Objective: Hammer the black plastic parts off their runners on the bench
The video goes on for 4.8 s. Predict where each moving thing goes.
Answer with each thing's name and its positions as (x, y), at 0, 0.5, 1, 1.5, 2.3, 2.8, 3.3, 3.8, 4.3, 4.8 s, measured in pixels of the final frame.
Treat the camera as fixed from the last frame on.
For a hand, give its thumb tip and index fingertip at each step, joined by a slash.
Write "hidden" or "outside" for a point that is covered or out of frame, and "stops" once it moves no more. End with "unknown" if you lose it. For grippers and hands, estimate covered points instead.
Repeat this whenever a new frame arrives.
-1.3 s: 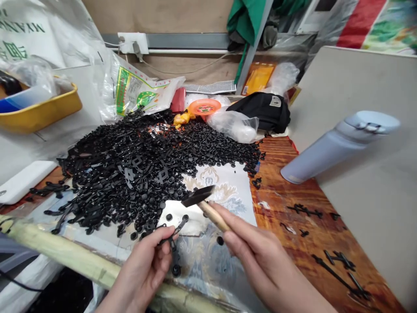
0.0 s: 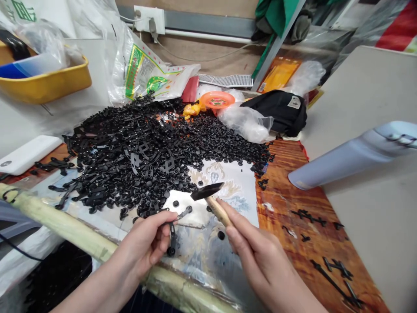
wooden-handled hammer: (220, 214) (247, 208) (245, 212) (250, 212) (253, 201) (237, 199) (237, 199) (237, 199) hidden hidden
black plastic part with curved arms: (172, 226) (169, 229) (187, 226) (189, 224) (143, 219) (103, 240) (40, 287) outside (40, 293) (49, 282)
left hand: (175, 211)/(173, 222) (169, 213)/(161, 232) (203, 239)/(199, 225) (197, 225)/(197, 233) (144, 219)/(148, 215) (105, 242)/(118, 229) (36, 282)/(55, 273) outside/(12, 295) outside/(32, 286) outside/(32, 288)
right hand: (226, 232)/(212, 203) (226, 208)/(218, 201) (220, 223)/(220, 212) (221, 219)/(223, 208) (251, 206)/(253, 188) unknown

